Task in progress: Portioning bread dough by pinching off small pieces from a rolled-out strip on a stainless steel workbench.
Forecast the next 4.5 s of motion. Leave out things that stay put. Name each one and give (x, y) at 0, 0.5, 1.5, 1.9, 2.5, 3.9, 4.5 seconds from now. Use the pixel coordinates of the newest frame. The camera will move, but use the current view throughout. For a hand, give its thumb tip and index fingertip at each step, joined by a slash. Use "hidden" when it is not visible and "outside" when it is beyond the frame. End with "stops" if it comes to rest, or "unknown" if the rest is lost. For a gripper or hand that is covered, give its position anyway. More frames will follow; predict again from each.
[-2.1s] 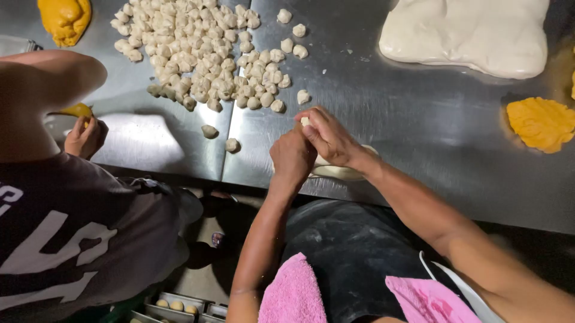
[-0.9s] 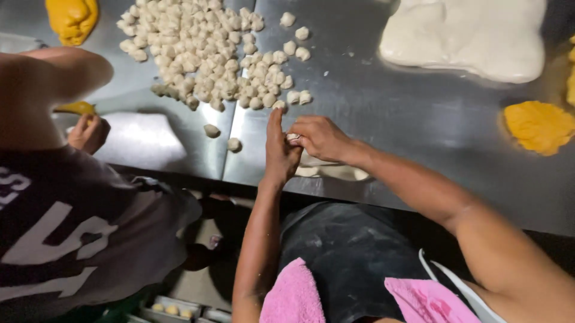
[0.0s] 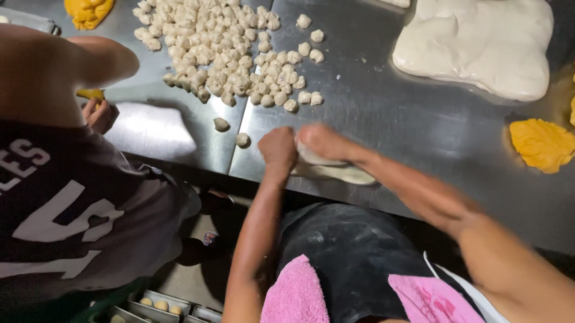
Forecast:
long strip of white dough: (332, 170) (339, 166) (345, 170) (339, 168) (348, 168) (336, 169) (336, 176)
left hand: (290, 134)/(288, 137) (309, 131)/(307, 111) (306, 128)/(299, 130) (312, 130)/(301, 97) (328, 113)/(321, 120) (312, 130)/(311, 136) (315, 142)/(319, 133)
right hand: (303, 140)/(301, 146) (313, 123)/(305, 117) (310, 141)/(309, 145) (312, 130)/(310, 115) (325, 105)/(329, 108) (318, 122)/(319, 130) (311, 126)/(307, 122)

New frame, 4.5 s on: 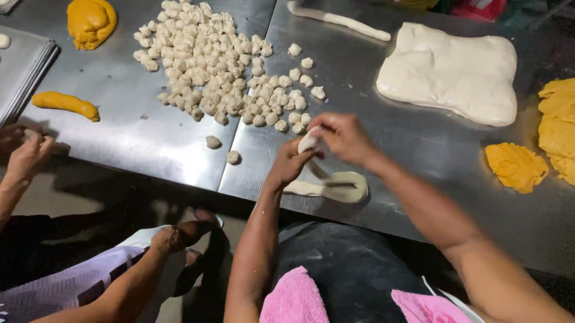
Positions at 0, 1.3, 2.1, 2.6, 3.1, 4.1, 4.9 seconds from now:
long strip of white dough: (334, 186) (330, 176) (335, 172) (335, 173) (331, 175) (333, 170) (322, 174)
left hand: (315, 152)/(319, 144) (323, 143)/(325, 138) (283, 129)/(276, 141) (325, 131)/(327, 126) (323, 116)/(320, 120) (332, 123)/(328, 121) (288, 152)/(280, 123)
right hand: (314, 135)/(310, 132) (325, 123)/(320, 118) (290, 195)/(299, 196) (330, 114)/(325, 109) (324, 104)/(328, 112) (334, 112)/(330, 106) (303, 136)/(294, 117)

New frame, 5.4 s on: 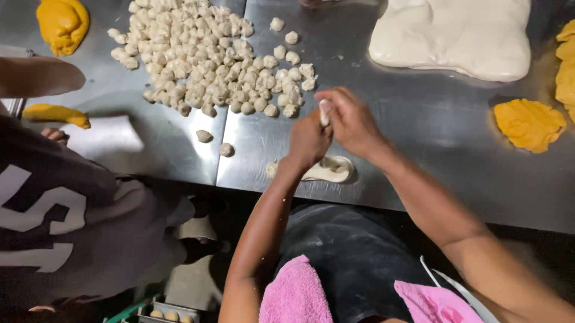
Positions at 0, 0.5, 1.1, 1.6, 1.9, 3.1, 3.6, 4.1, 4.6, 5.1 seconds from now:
long strip of white dough: (327, 168) (309, 173) (321, 168) (330, 177) (314, 173) (318, 167) (316, 171) (321, 178) (325, 171) (323, 183)
left hand: (331, 123)/(329, 122) (293, 135)/(292, 138) (323, 141)/(327, 133) (326, 118)/(322, 120) (295, 141)/(292, 141) (286, 142)/(279, 143) (320, 137)/(318, 137) (321, 130)/(318, 134) (316, 141)/(299, 112) (335, 135)/(330, 128)
right hand: (323, 104)/(320, 97) (307, 167)/(306, 166) (316, 121)/(313, 119) (322, 110)/(326, 114) (309, 179)/(305, 184) (304, 201)/(298, 202) (318, 118)/(315, 113) (321, 118)/(326, 126) (315, 140)/(311, 127) (323, 125)/(322, 119)

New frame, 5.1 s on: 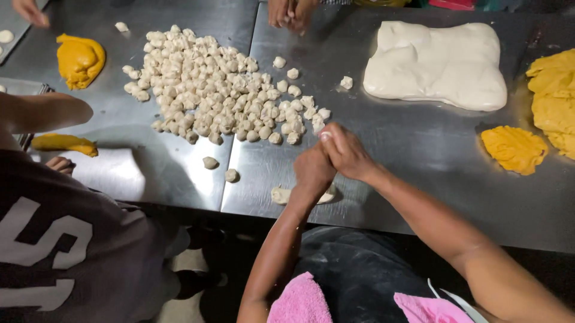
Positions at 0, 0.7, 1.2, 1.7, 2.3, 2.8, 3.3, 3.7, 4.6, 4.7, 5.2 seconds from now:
long strip of white dough: (322, 194) (315, 191) (318, 198) (300, 188) (311, 190) (288, 188) (310, 180) (314, 173) (368, 173) (369, 163) (363, 171)
left hand: (334, 149)/(329, 143) (291, 163)/(288, 146) (335, 150)/(332, 150) (294, 158)/(293, 155) (348, 157)/(345, 158) (336, 149)/(333, 153) (357, 173)/(358, 159) (282, 187)/(285, 172) (329, 172)/(318, 146) (325, 145)/(309, 121) (314, 188)/(304, 166)
right hand: (323, 138)/(322, 133) (310, 166)/(308, 156) (329, 139)/(327, 136) (302, 221)/(315, 222) (342, 135)/(339, 130) (338, 135)/(342, 142) (283, 145)/(268, 125) (339, 178)/(333, 158) (382, 175)/(391, 154) (385, 158)/(398, 139) (389, 196)/(403, 172)

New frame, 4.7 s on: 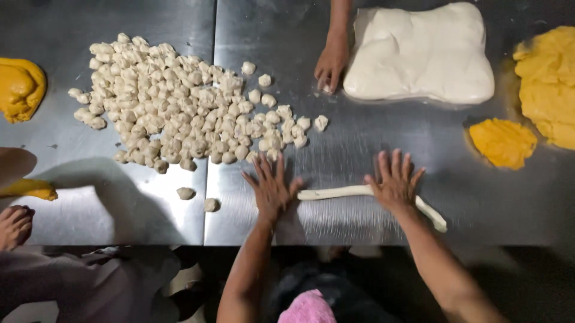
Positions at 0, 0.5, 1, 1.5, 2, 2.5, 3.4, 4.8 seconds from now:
long strip of white dough: (350, 191) (345, 203) (332, 191) (323, 213) (332, 225) (321, 222) (283, 223) (265, 247)
left hand: (300, 179)/(278, 154) (294, 228)/(280, 207) (349, 194)/(337, 167) (342, 235)/(337, 205) (357, 200)/(353, 196) (314, 188)/(309, 185) (244, 212)/(232, 201) (258, 202)/(240, 181)
right hand: (367, 180)/(379, 156) (375, 227)/(388, 199) (382, 174)/(400, 152) (412, 225)/(415, 208) (366, 198)/(367, 185) (310, 176)/(313, 175) (228, 226)/(211, 205) (248, 216)/(240, 201)

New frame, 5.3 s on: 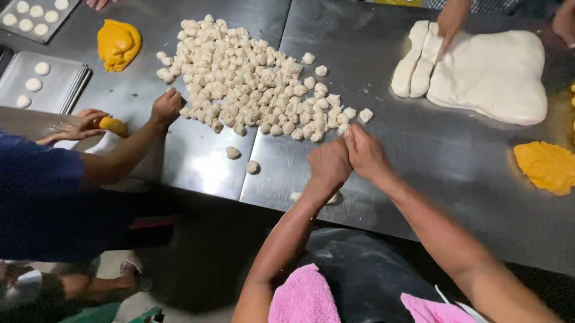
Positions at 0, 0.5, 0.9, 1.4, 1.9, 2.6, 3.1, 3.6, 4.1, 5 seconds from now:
long strip of white dough: (325, 196) (322, 189) (329, 193) (325, 194) (331, 191) (308, 188) (318, 185) (315, 188) (314, 180) (311, 189)
left hand: (347, 149)/(344, 148) (311, 156)/(306, 127) (344, 150)/(346, 147) (323, 164)/(325, 155) (338, 161)/(343, 155) (304, 151)/(300, 150) (341, 142)/(338, 144) (326, 141)/(322, 146) (323, 139)/(320, 117) (304, 154)/(300, 146)
right hand: (346, 132)/(348, 135) (327, 149)/(325, 126) (350, 130)/(344, 126) (330, 167)/(330, 172) (342, 144)/(339, 141) (314, 194)/(325, 201) (338, 120)/(337, 115) (328, 129)/(334, 137) (325, 138)/(321, 132) (317, 167)/(313, 162)

